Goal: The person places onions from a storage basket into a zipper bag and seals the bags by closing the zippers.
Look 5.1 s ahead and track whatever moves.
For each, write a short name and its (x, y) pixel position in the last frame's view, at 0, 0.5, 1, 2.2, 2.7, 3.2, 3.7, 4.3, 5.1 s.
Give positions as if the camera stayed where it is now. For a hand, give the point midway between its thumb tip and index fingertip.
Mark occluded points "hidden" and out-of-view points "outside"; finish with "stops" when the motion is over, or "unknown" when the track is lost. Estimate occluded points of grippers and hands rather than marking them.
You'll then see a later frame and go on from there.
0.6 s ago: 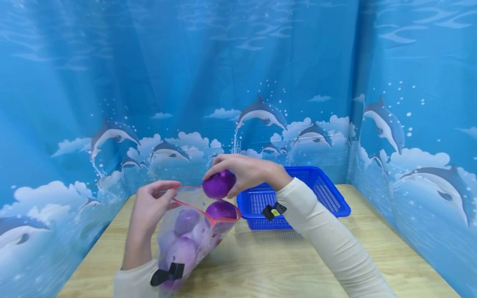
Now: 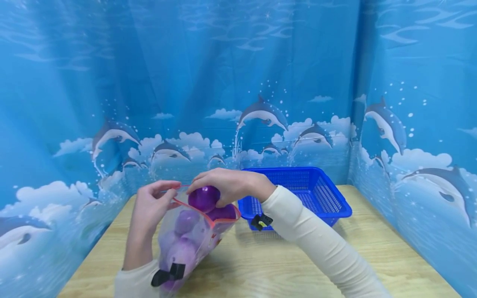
purple onion: (203, 197) (199, 196) (192, 204) (208, 222) hidden hidden hidden hidden hidden
clear cartoon-printed zipper bag of onions: (189, 235) (189, 235) (189, 235) (206, 236) (209, 233) (202, 225) (194, 218) (194, 220) (201, 223)
left hand: (176, 186) (174, 185) (173, 185) (176, 181) (178, 195) (164, 193) (146, 185) (149, 183) (221, 174)
right hand: (200, 201) (196, 192) (198, 189) (226, 183) (236, 181) (229, 183) (237, 184) (230, 184) (231, 185)

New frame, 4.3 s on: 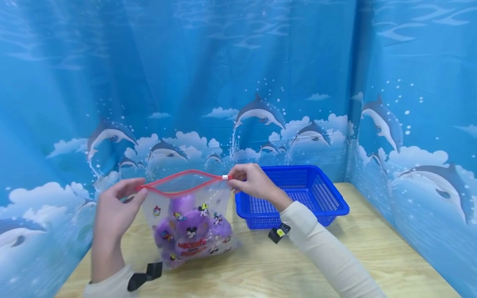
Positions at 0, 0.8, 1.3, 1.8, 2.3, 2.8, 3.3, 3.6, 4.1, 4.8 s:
clear cartoon-printed zipper bag of onions: (191, 220) (198, 223) (200, 222) (199, 222) (198, 223) (197, 225) (198, 226) (202, 226) (207, 225) (208, 224)
left hand: (145, 183) (218, 174) (228, 181) (222, 184) (210, 188) (201, 189) (185, 193) (173, 196) (156, 200) (158, 200)
right hand: (227, 183) (228, 185) (228, 184) (230, 185) (233, 184) (236, 185) (241, 186) (244, 187) (250, 185) (246, 186)

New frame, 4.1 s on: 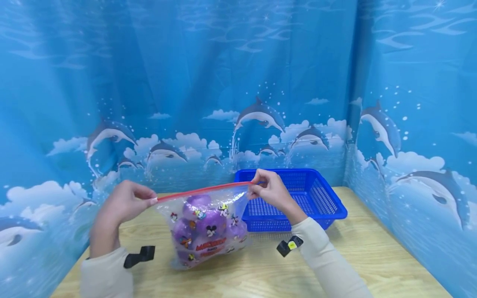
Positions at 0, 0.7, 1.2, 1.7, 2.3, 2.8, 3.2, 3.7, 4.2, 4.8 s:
clear cartoon-printed zipper bag of onions: (206, 227) (207, 225) (208, 228) (204, 224) (190, 223) (185, 224) (186, 224) (187, 223) (193, 223) (188, 223)
left hand: (155, 200) (158, 200) (171, 219) (179, 214) (162, 204) (166, 204) (178, 203) (178, 202) (189, 205) (178, 208)
right hand: (250, 187) (246, 188) (232, 214) (224, 219) (215, 201) (205, 201) (198, 214) (198, 213) (206, 211) (204, 216)

